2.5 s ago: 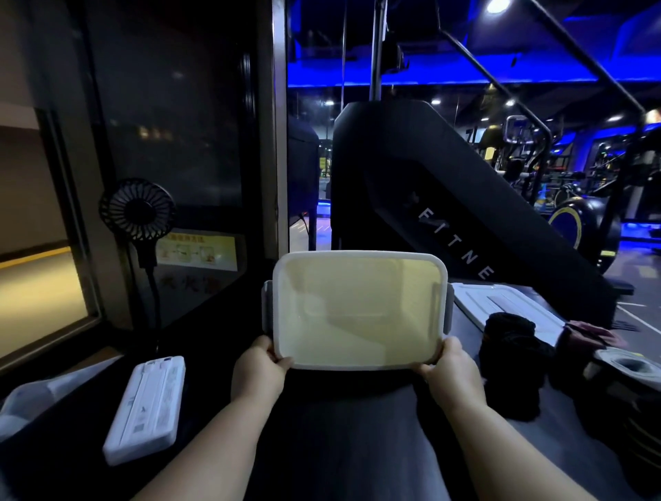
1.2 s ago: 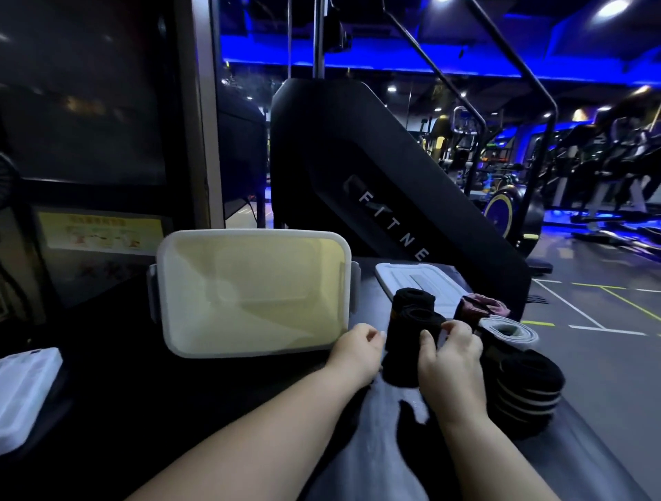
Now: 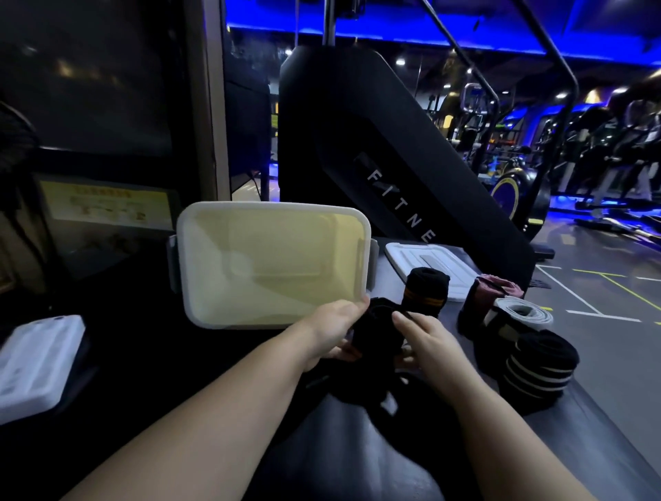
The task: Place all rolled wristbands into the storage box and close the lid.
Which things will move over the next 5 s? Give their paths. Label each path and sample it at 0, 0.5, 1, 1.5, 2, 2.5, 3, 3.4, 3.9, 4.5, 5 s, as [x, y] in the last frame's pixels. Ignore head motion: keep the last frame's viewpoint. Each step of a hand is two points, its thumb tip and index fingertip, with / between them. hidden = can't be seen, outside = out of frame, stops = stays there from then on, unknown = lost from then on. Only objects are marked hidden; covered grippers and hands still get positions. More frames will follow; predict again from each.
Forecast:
plain black rolled wristband: [378, 333] [312, 307] [313, 293] [308, 288] [315, 280] [315, 276] [315, 273] stops
black rolled wristband with orange stripe: [424, 293] [424, 293] [424, 293] [424, 293] [424, 293] [424, 293] [424, 293] [424, 293] [427, 297] [396, 312] [345, 315]
left hand: [368, 296]/[376, 313] [296, 297]/[299, 287] [295, 296]/[298, 277] [294, 286]/[290, 276] [304, 275]/[302, 265] [304, 271]/[302, 261] [310, 271]/[299, 264] [374, 294]/[367, 299] [411, 279]/[401, 275] [389, 279]/[391, 300] [333, 280]/[343, 299]
right hand: [389, 315]/[384, 333] [311, 307]/[315, 285] [314, 296]/[313, 275] [317, 292]/[319, 273] [321, 271]/[324, 274] [319, 263]/[325, 271] [324, 261]/[329, 267] [419, 289]/[421, 292] [435, 295]/[456, 288] [414, 282]/[408, 304] [356, 290]/[354, 308]

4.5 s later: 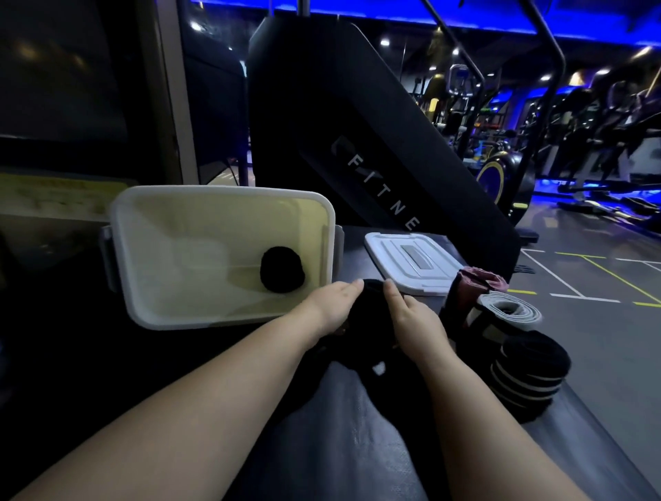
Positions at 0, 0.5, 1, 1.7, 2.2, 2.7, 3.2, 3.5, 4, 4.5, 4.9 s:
black rolled wristband with orange stripe: [370, 313] [312, 320] [267, 313] [226, 293] [240, 286] [251, 275] [251, 273] [250, 273] [250, 270] [245, 270] [245, 270]
left hand: [361, 277]/[364, 299] [295, 280]/[309, 301] [248, 270]/[259, 281] [213, 285]/[214, 278] [227, 279]/[228, 258] [236, 272]/[239, 255] [238, 267]/[240, 253] [242, 267]/[239, 253] [243, 267]/[238, 251] [244, 265]/[244, 263] [348, 325]/[342, 335]
right hand: [388, 280]/[384, 303] [320, 291]/[321, 311] [269, 290]/[274, 309] [228, 306]/[234, 269] [237, 295]/[248, 267] [249, 281]/[269, 249] [249, 278]/[266, 250] [251, 279]/[265, 254] [252, 278]/[265, 253] [276, 292]/[272, 264] [388, 356]/[376, 331]

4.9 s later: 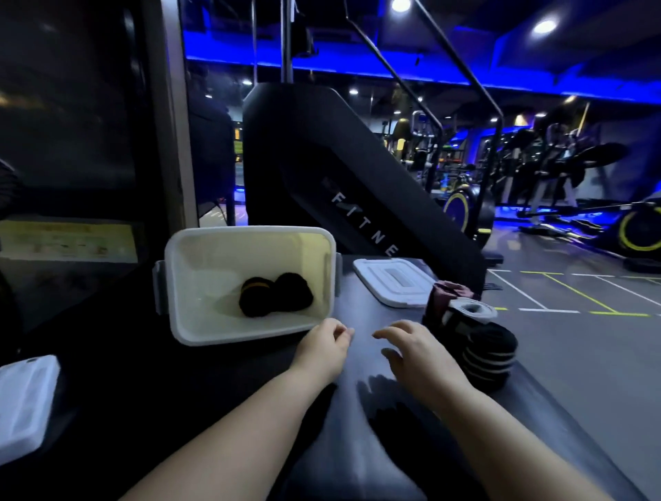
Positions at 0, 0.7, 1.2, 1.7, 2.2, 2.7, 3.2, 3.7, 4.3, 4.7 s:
black rolled wristband with white stripes: [489, 355] [484, 361] [425, 365] [329, 350] [257, 325] [219, 305] [219, 304] [216, 299] [217, 292] [217, 292]
left hand: [350, 327]/[346, 337] [474, 345]/[463, 339] [414, 327]/[414, 341] [311, 318]/[313, 350] [235, 311]/[239, 311] [202, 312]/[210, 292] [221, 303]/[206, 296] [217, 300]/[223, 282] [249, 295]/[252, 277] [247, 295]/[249, 279]
right hand: [384, 348]/[372, 330] [505, 335]/[501, 342] [435, 333]/[440, 364] [333, 324]/[347, 346] [257, 317]/[271, 317] [230, 318]/[238, 295] [228, 313]/[238, 294] [250, 294]/[254, 279] [259, 296]/[261, 277] [259, 297]/[261, 278]

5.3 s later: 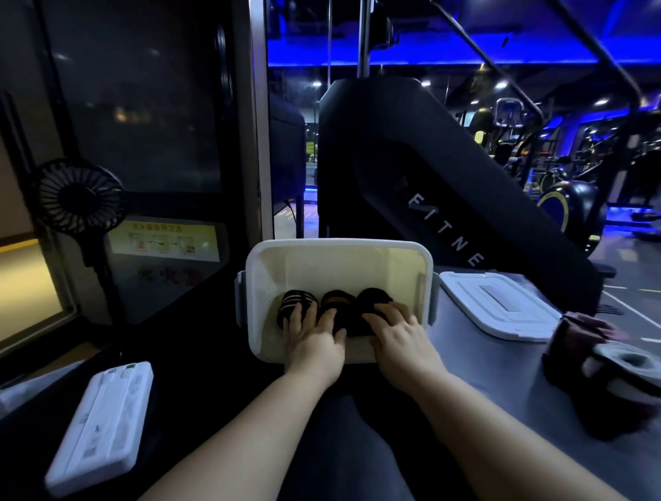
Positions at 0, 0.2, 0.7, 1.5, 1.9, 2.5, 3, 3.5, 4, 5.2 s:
gray rolled wristband with red band: [623, 384] [623, 384] [623, 384] [590, 393] [503, 399] [394, 367] [362, 305] [354, 277] [353, 283] [352, 284]
left hand: [341, 324]/[332, 304] [387, 343]/[377, 330] [575, 391]/[564, 391] [580, 362]/[573, 376] [479, 353]/[473, 366] [367, 334]/[366, 350] [333, 295]/[333, 288] [331, 273]/[332, 266] [333, 278]/[334, 264] [341, 286]/[335, 281]
right hand: [372, 335]/[362, 309] [425, 369]/[412, 352] outside [644, 369]/[619, 386] [544, 369]/[538, 392] [407, 343]/[404, 364] [370, 317]/[375, 297] [364, 289]/[368, 266] [366, 288]/[366, 264] [364, 297]/[364, 269]

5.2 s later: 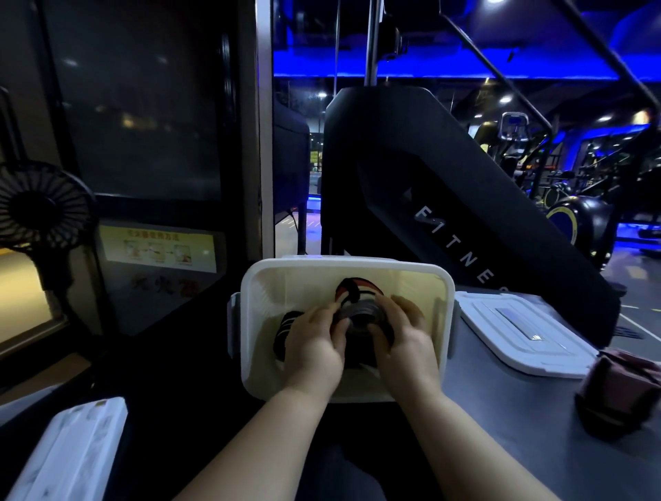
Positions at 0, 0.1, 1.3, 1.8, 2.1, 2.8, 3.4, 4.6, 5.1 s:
gray rolled wristband with red band: [359, 308] [360, 305] [361, 308] [361, 308] [361, 308] [361, 308] [361, 308] [356, 295] [353, 301]
pink rolled wristband: [620, 390] [620, 390] [622, 393] [559, 403] [520, 418] [396, 411] [343, 384] [312, 304] [310, 302]
left hand: [348, 313]/[341, 305] [357, 316]/[346, 313] [610, 369]/[604, 373] [538, 366]/[526, 378] [504, 386]/[492, 399] [366, 373]/[366, 390] [319, 356]/[320, 366] [290, 301]/[294, 289] [324, 305]/[314, 283]
right hand: [374, 326]/[375, 293] [379, 326]/[376, 302] outside [593, 377]/[585, 416] [547, 388]/[532, 406] [415, 384]/[413, 401] [350, 383]/[350, 374] [323, 319]/[325, 298] [334, 320]/[348, 290]

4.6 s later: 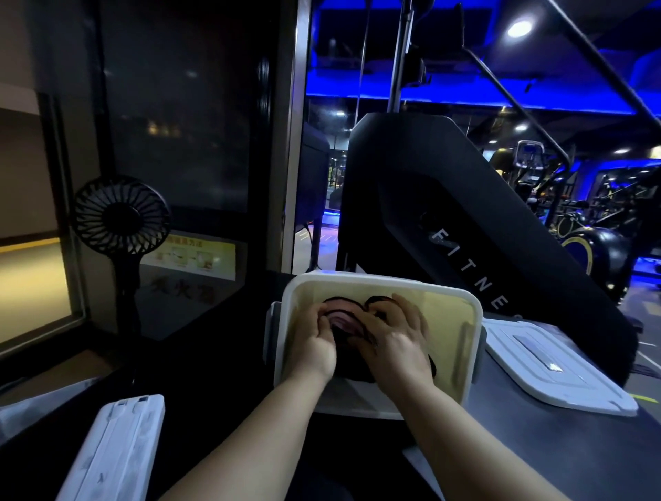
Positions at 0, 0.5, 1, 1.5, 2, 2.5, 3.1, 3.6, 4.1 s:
white plastic storage box: [377, 346] [377, 346] [377, 346] [377, 346] [377, 346] [377, 346] [378, 350] [489, 399] [499, 388]
gray rolled wristband with red band: [383, 313] [380, 319] [384, 321] [384, 323] [385, 321] [480, 370] stops
pink rolled wristband: [342, 319] [340, 317] [343, 315] [343, 319] [346, 318] [414, 361] stops
left hand: [321, 314]/[324, 303] [354, 320]/[344, 299] [355, 319]/[341, 295] [360, 333]/[354, 306] [362, 331]/[356, 304] [361, 336]/[351, 314] [288, 333]/[270, 318] [361, 345]/[342, 322] [371, 329]/[364, 285]
right hand: [354, 335]/[355, 314] [362, 335]/[376, 307] [380, 333]/[379, 308] [383, 329]/[391, 299] [382, 328]/[394, 296] [430, 329]/[435, 325] [459, 354]/[481, 314] [612, 402]/[615, 344] [588, 376]/[640, 314]

